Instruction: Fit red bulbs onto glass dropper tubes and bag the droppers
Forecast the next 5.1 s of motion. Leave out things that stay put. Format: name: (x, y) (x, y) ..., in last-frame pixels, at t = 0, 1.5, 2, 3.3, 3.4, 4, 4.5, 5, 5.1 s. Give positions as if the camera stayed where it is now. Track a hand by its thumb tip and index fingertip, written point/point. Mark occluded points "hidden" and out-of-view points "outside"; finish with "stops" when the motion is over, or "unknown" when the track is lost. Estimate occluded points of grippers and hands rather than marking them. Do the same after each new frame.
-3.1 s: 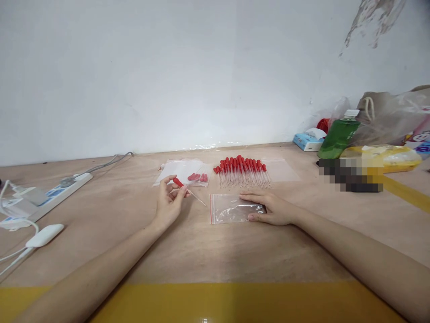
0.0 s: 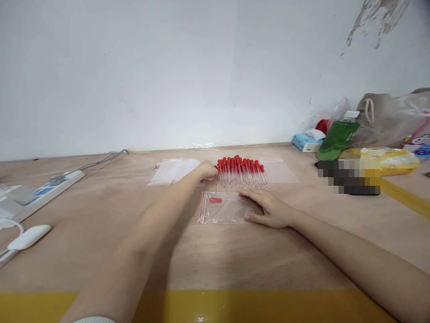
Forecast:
glass dropper with red bulb: hidden (208, 205) (221, 204) (226, 202) stops
glass dropper with red bulb: hidden hidden hidden (219, 171) (218, 171) (182, 192) (188, 198) stops

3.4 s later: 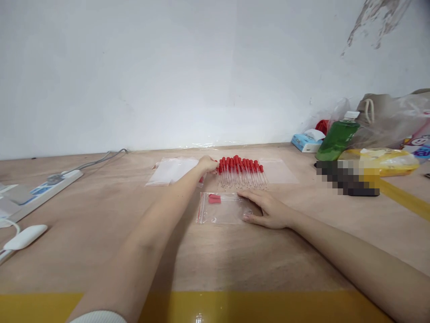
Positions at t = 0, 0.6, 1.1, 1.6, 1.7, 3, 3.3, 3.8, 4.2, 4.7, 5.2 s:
glass dropper with red bulb: (218, 171) (181, 192) (187, 198) (186, 194) (186, 197) (221, 208) (224, 206) stops
glass dropper with red bulb: hidden hidden hidden hidden hidden hidden hidden (217, 173) (212, 171) (175, 192) (185, 197)
left hand: (223, 166)/(219, 165) (177, 187)/(172, 177) (183, 194)/(179, 191) (179, 193)/(174, 191) (180, 195)/(175, 193) (206, 212)/(203, 207) (205, 206)/(202, 204) (222, 177)/(217, 169) (217, 172)/(211, 160) (179, 191)/(164, 178) (192, 197)/(173, 188)

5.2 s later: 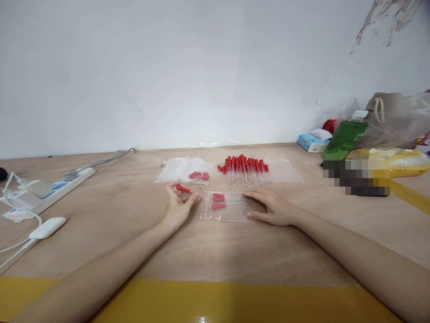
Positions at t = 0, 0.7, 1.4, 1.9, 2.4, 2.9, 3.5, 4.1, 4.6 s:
glass dropper with red bulb: (192, 193) (210, 205) (229, 207) stops
glass dropper with red bulb: hidden hidden hidden hidden (224, 174) (208, 182) (184, 193) (201, 204) (215, 213)
left hand: (199, 193)/(181, 185) (199, 205)/(198, 200) (214, 205)/(205, 197) (215, 209)/(208, 195) (215, 177)/(212, 177) unknown

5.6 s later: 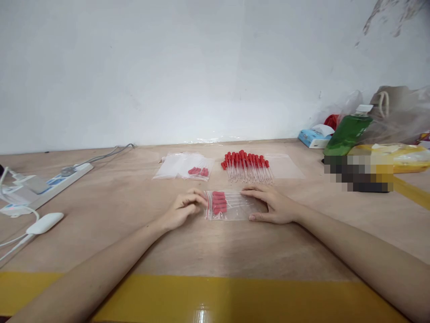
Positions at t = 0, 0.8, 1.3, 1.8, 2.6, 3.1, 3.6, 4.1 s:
clear zip bag with red seal line: (232, 205) (231, 207) (185, 167) (187, 170) (189, 166) stops
clear zip bag with red seal line: (284, 166) (284, 166) (283, 166) (299, 152) (251, 206) (247, 206) stops
left hand: (204, 204)/(208, 207) (220, 198)/(214, 196) (196, 165)/(189, 163) (196, 177)/(189, 171) (216, 215)/(229, 210) (219, 231)/(235, 214) (212, 208)/(221, 207) (237, 156)/(230, 149)
right hand: (253, 220)/(240, 194) (251, 217)/(240, 190) (281, 164)/(290, 163) (295, 145)/(291, 147) (241, 224)/(234, 191) (241, 225)/(230, 192) (252, 220)/(242, 188) (253, 220)/(242, 189)

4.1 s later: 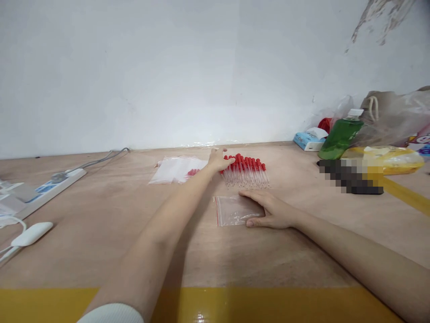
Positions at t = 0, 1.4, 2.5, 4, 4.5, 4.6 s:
glass dropper with red bulb: (226, 168) (209, 198) (239, 200) stops
glass dropper with red bulb: hidden hidden hidden (199, 194) (226, 207) (232, 206)
left hand: (234, 160)/(227, 153) (199, 193)/(197, 191) (218, 176)/(218, 174) (193, 186)/(188, 183) (215, 210)/(214, 203) (217, 209)/(215, 201)

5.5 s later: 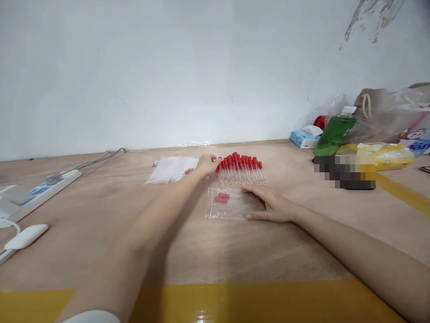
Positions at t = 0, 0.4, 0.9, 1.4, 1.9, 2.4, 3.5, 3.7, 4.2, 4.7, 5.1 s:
glass dropper with red bulb: (221, 169) (218, 163) (190, 188) (206, 195) (222, 199) (233, 201) stops
glass dropper with red bulb: hidden hidden hidden hidden hidden hidden (220, 173) (220, 173) (191, 191) (212, 206) (211, 203)
left hand: (221, 160)/(218, 161) (221, 153)/(218, 154) (183, 179)/(178, 177) (200, 190)/(194, 188) (216, 203)/(212, 196) (218, 203)/(213, 195) (219, 171)/(219, 169) (220, 170)/(221, 166) (185, 179)/(178, 176) (205, 204)/(197, 199) (204, 206)/(197, 206)

